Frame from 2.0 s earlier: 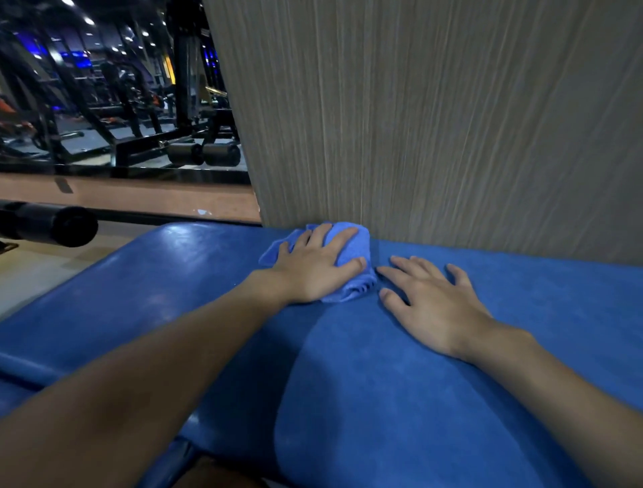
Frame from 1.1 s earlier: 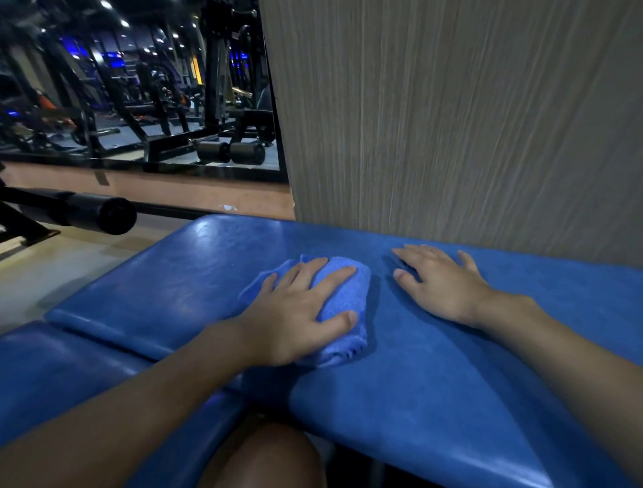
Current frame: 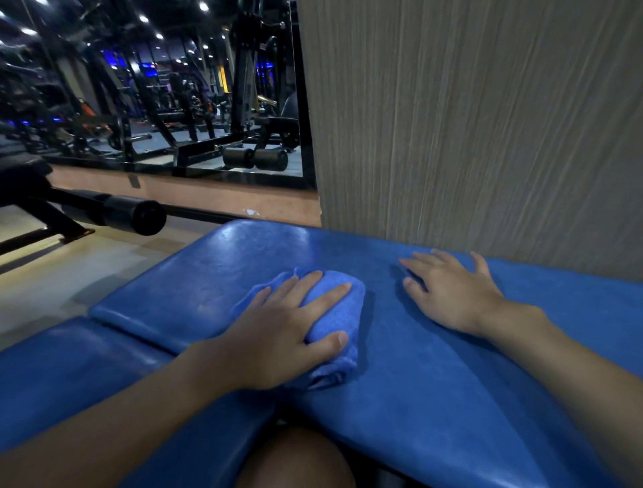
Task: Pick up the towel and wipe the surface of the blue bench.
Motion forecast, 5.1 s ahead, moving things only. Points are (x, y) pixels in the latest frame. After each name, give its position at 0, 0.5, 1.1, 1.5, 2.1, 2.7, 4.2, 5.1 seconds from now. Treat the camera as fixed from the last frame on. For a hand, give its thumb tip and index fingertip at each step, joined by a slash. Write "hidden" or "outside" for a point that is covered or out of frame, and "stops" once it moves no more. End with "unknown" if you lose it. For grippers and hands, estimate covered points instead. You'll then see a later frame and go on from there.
blue towel: (306, 324) (341, 250) (270, 322) (318, 258) (282, 296) (298, 259) (286, 237) (259, 241)
left hand: (339, 338)/(347, 280) (366, 249)/(366, 225) (292, 366)/(302, 288) (353, 270)/(350, 235) (314, 319)/(318, 275) (333, 266)/(330, 237) (315, 240)/(309, 222) (292, 243)/(285, 224)
right hand: (407, 275)/(402, 257) (387, 279)/(385, 258) (385, 276)/(383, 268) (367, 276)/(364, 258) (370, 275)/(373, 257) (355, 273)/(354, 251) (327, 268)/(329, 249) (298, 267)/(303, 247)

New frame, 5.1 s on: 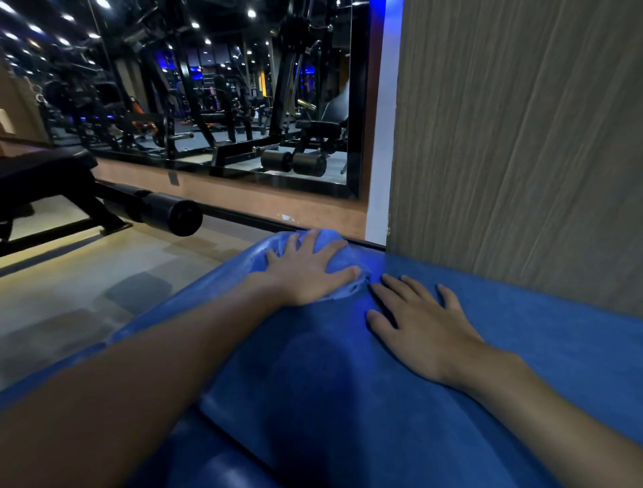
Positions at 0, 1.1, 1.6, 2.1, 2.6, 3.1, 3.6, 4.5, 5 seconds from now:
blue towel: (314, 264) (286, 255) (255, 275) (229, 297) (293, 250) (363, 269) (470, 298) outside outside
left hand: (356, 271)/(346, 244) (324, 256)/(313, 235) (290, 277)/(282, 251) (272, 300)/(265, 266) (336, 251)/(313, 228) (406, 274)/(387, 250) (538, 308)/(494, 272) outside outside
right hand: (370, 306)/(371, 277) (348, 304)/(345, 278) (349, 305)/(346, 281) (358, 305)/(355, 291) (380, 308)/(381, 281) (560, 343)/(547, 307) outside outside outside

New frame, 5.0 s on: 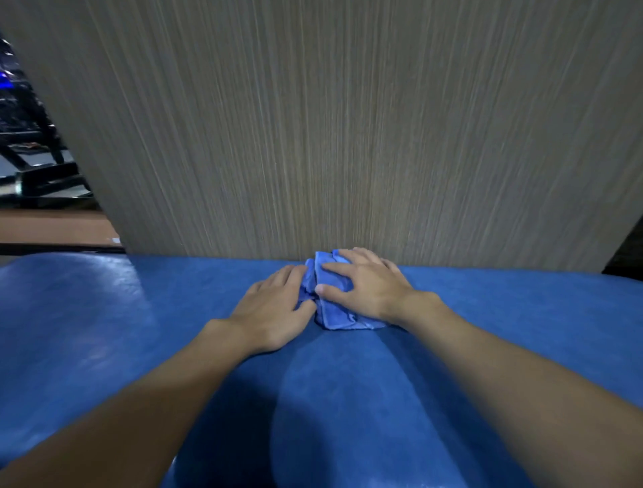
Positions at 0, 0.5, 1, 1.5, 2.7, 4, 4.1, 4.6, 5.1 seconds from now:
blue towel: (347, 291) (377, 283) (492, 287) (636, 294) (515, 306) (129, 289) (95, 289) outside outside
left hand: (311, 295)/(311, 266) (349, 307)/(333, 267) (475, 326)/(457, 295) (571, 361)/(535, 307) (418, 341)/(414, 301) outside outside outside outside
right hand: (319, 286)/(321, 263) (360, 279)/(352, 269) (479, 280)/(464, 266) (621, 285)/(618, 278) (503, 306)/(501, 279) (110, 292)/(119, 271) (75, 293)/(85, 271) outside outside

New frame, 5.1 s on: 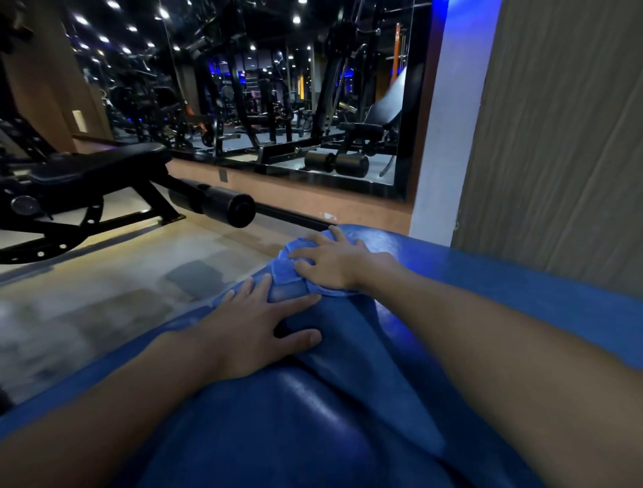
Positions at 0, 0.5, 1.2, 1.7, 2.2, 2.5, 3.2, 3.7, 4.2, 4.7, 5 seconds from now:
blue towel: (313, 267) (395, 297) (624, 396) outside outside hidden hidden hidden hidden hidden hidden
left hand: (323, 334)/(323, 291) (386, 392)/(343, 313) outside/(466, 367) outside/(621, 433) unknown
right hand: (298, 261)/(288, 253) (374, 292)/(354, 279) (602, 392)/(541, 355) outside outside unknown

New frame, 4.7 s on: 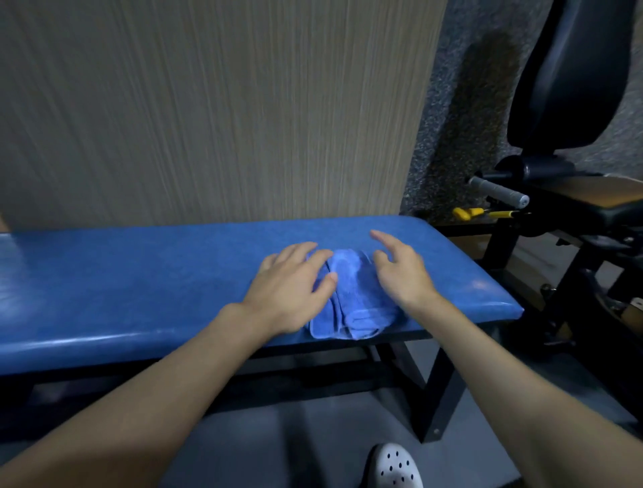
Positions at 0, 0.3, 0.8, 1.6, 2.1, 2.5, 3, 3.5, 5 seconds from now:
blue towel: (352, 295) (335, 295) (241, 298) (78, 309) outside outside outside outside outside
left hand: (335, 271)/(329, 249) (375, 303)/(365, 264) (282, 296)/(273, 265) (111, 296)/(126, 264) outside/(7, 269) outside outside outside outside
right hand: (377, 254)/(372, 233) (391, 273)/(383, 260) (333, 282)/(331, 276) (125, 290)/(140, 288) (47, 296)/(62, 286) outside outside outside outside

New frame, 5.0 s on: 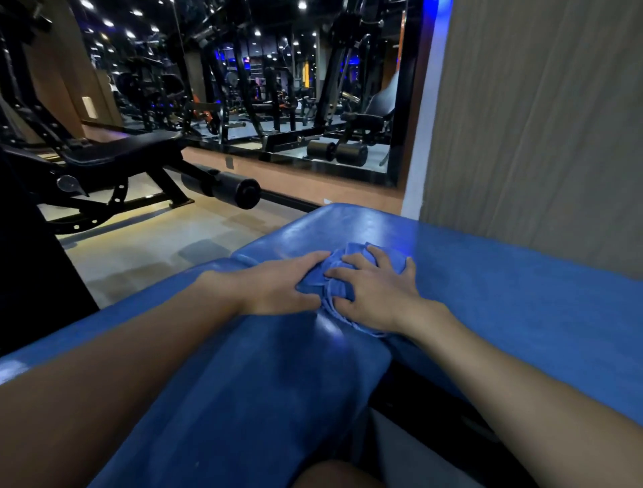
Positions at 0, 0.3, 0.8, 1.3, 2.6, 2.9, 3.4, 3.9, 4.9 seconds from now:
blue towel: (360, 288) (431, 328) (456, 346) (552, 396) outside outside hidden hidden hidden
left hand: (318, 303)/(331, 262) (379, 335)/(372, 296) (414, 368)/(400, 303) (467, 391)/(468, 318) outside outside outside unknown
right hand: (331, 292)/(324, 267) (398, 339)/(390, 293) (428, 382)/(432, 329) (495, 419)/(515, 369) outside outside outside unknown

